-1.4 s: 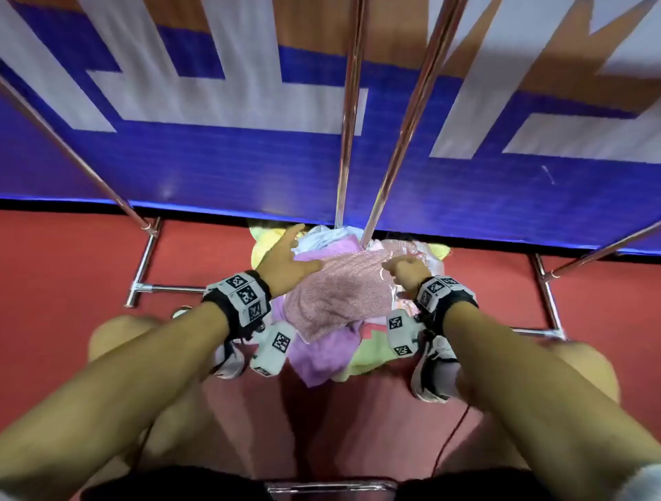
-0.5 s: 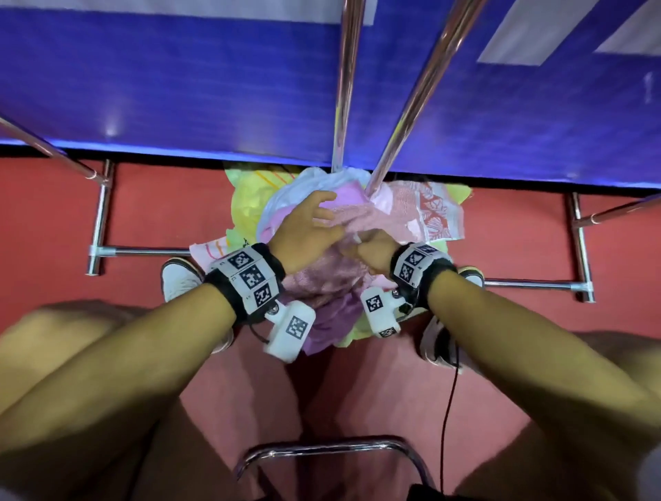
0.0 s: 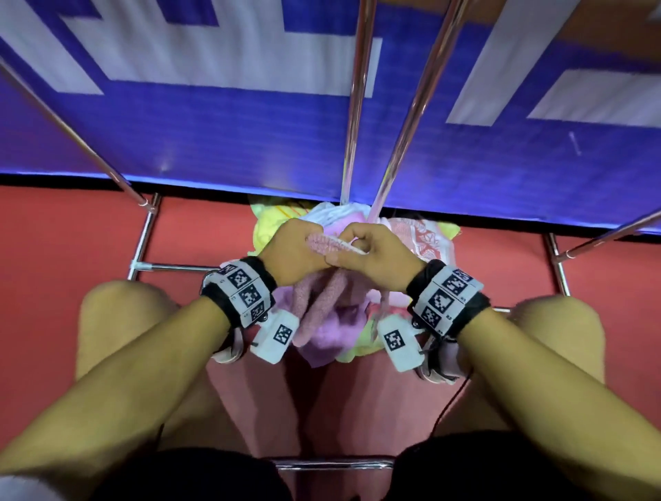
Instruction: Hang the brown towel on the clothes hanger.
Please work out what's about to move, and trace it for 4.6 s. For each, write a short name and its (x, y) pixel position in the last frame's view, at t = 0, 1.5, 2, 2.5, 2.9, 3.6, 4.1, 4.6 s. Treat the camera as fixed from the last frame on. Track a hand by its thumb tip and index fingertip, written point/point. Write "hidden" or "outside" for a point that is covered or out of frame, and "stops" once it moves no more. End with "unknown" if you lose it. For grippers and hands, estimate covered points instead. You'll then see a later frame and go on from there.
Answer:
brown patterned towel: (328, 289) (351, 342) (338, 362) (348, 353) (349, 337) (343, 335) (346, 334) (344, 327)
left hand: (341, 254)/(314, 257) (333, 312)/(334, 309) (351, 325)/(354, 321) (346, 333)/(343, 332) (299, 322)/(293, 324) (270, 291)/(275, 305) (304, 274)/(303, 290) (310, 276)/(313, 293)
right hand: (328, 258)/(342, 256) (416, 308)/(396, 301) (347, 345)/(340, 301) (366, 312)/(368, 320) (401, 289)/(401, 282) (427, 285)/(436, 295) (400, 290)/(401, 265) (390, 293)/(396, 282)

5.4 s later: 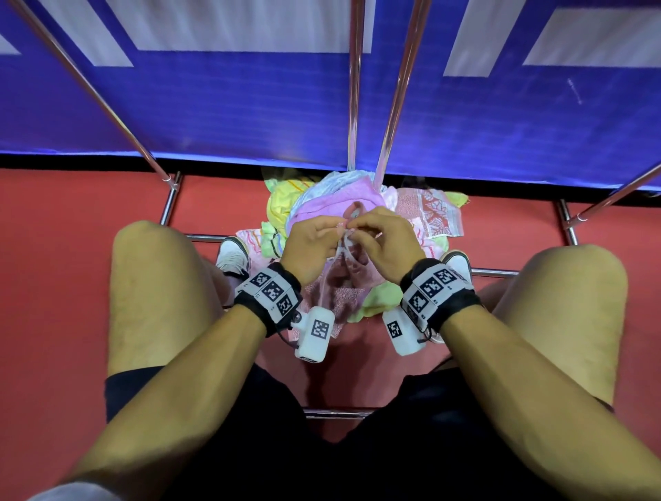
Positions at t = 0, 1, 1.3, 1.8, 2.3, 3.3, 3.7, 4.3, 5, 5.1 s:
brown patterned towel: (343, 274) (346, 283) (344, 284) (342, 274) (338, 260) (346, 258) (348, 257) (346, 273) stops
left hand: (343, 228)/(350, 226) (351, 231)/(369, 230) (353, 240)/(363, 233) (331, 220)/(336, 218) (298, 206)/(308, 210) (302, 201)/(305, 218) (338, 215)/(339, 213) (348, 223)/(353, 222) (350, 225)/(358, 213) (347, 227)/(358, 216)
right hand: (354, 231)/(348, 227) (353, 238)/(359, 242) (349, 238)/(365, 245) (359, 249)/(377, 255) (366, 229)/(379, 234) (389, 203)/(401, 218) (369, 217)/(380, 212) (360, 226)/(353, 226) stops

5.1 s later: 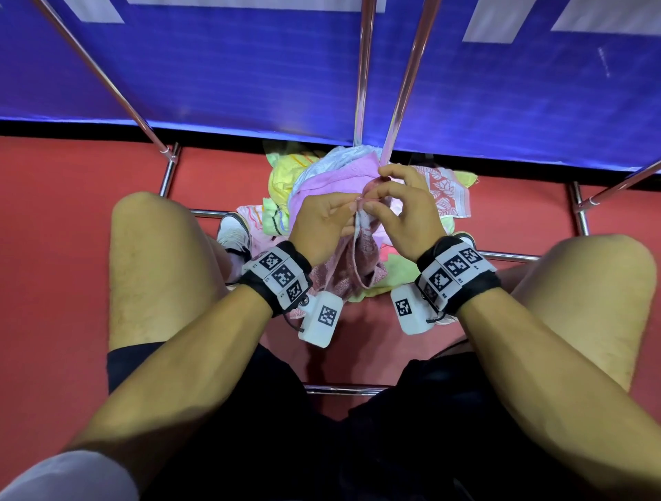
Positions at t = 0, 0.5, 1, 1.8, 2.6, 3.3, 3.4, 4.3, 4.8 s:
brown patterned towel: (352, 256) (350, 256) (351, 228) outside hidden hidden hidden outside hidden
left hand: (354, 205)/(366, 194) (361, 207)/(363, 197) (332, 178)/(337, 171) outside unknown
right hand: (368, 203)/(365, 204) (364, 203)/(372, 195) (363, 179)/(365, 182) outside unknown

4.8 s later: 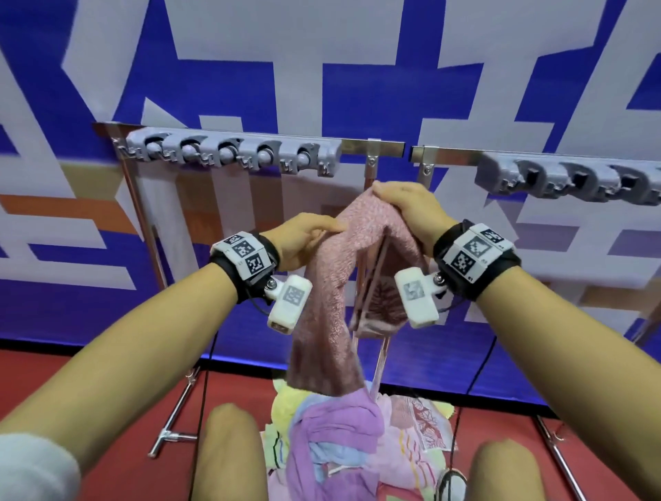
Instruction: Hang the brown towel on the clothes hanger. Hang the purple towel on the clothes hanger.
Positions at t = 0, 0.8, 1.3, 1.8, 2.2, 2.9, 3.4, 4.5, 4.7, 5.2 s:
brown patterned towel: (341, 269) (347, 271) (334, 250) (331, 218) (336, 198) (324, 238) (329, 241) (330, 315) stops
left hand: (349, 235)/(352, 245) (337, 193)/(345, 193) (322, 210)/(314, 170) (282, 186)/(296, 156) (294, 170)/(305, 135) (322, 191)/(323, 156) (341, 169)/(326, 165) (328, 354)/(319, 352) (341, 376)/(335, 373) (354, 385)/(351, 382)
right hand: (371, 186)/(366, 202) (334, 201)/(335, 201) (333, 170)/(330, 159) (315, 156)/(325, 142) (332, 149)/(339, 139) (335, 177)/(323, 162) (327, 179)/(326, 183) (340, 325)/(344, 326) (342, 358)/(347, 360) (369, 397)/(369, 398)

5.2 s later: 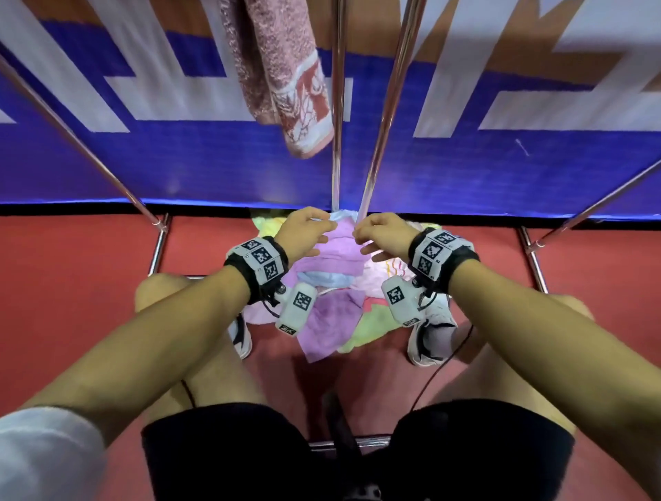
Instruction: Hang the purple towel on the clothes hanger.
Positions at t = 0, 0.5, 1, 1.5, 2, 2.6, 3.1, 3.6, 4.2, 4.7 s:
purple towel: (330, 294) (330, 294) (330, 294) (329, 265) (310, 233) (321, 369) (348, 359) (356, 336) stops
left hand: (335, 223)/(331, 219) (313, 234)/(314, 236) (334, 247)/(334, 249) (333, 251)/(332, 253) (340, 267)/(349, 240) (335, 278)/(342, 265) (322, 314)/(336, 304) (320, 323)/(316, 322) (288, 298)/(277, 305) (287, 303)/(278, 307)
right hand: (354, 235)/(354, 235) (341, 252)/(338, 249) (353, 278)/(355, 275) (338, 289)/(340, 288) (339, 250)/(329, 241) (334, 264)/(333, 269) (363, 288)/(369, 303) (390, 270)/(390, 279) (420, 262)/(417, 269) (417, 263)/(415, 276)

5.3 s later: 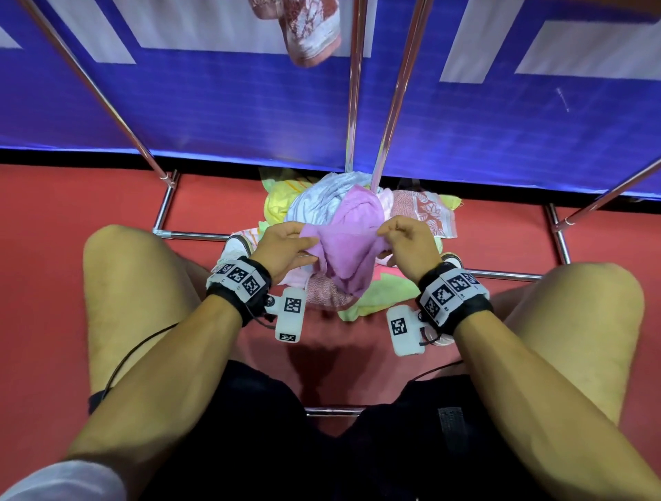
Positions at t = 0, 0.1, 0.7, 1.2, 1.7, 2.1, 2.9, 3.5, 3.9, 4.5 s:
purple towel: (349, 243) (347, 243) (354, 231) (355, 229) (355, 228) (355, 228) (335, 232) (341, 238) (346, 239) (351, 235)
left hand: (316, 241)/(317, 235) (324, 243)/(326, 236) (340, 252)/(344, 240) (345, 250)/(346, 245) (345, 251)/(348, 247) (351, 263)/(349, 251) (291, 204)/(291, 195) (294, 213)/(298, 208) (311, 220)/(310, 219) (344, 241)/(341, 234)
right hand: (395, 239)/(380, 237) (381, 250)/(367, 239) (354, 247)/(353, 253) (352, 252)/(355, 252) (349, 250)/(355, 252) (349, 249)/(358, 256) (372, 231)/(370, 232) (385, 210)/(387, 222) (390, 222)/(391, 221) (358, 244)/(349, 238)

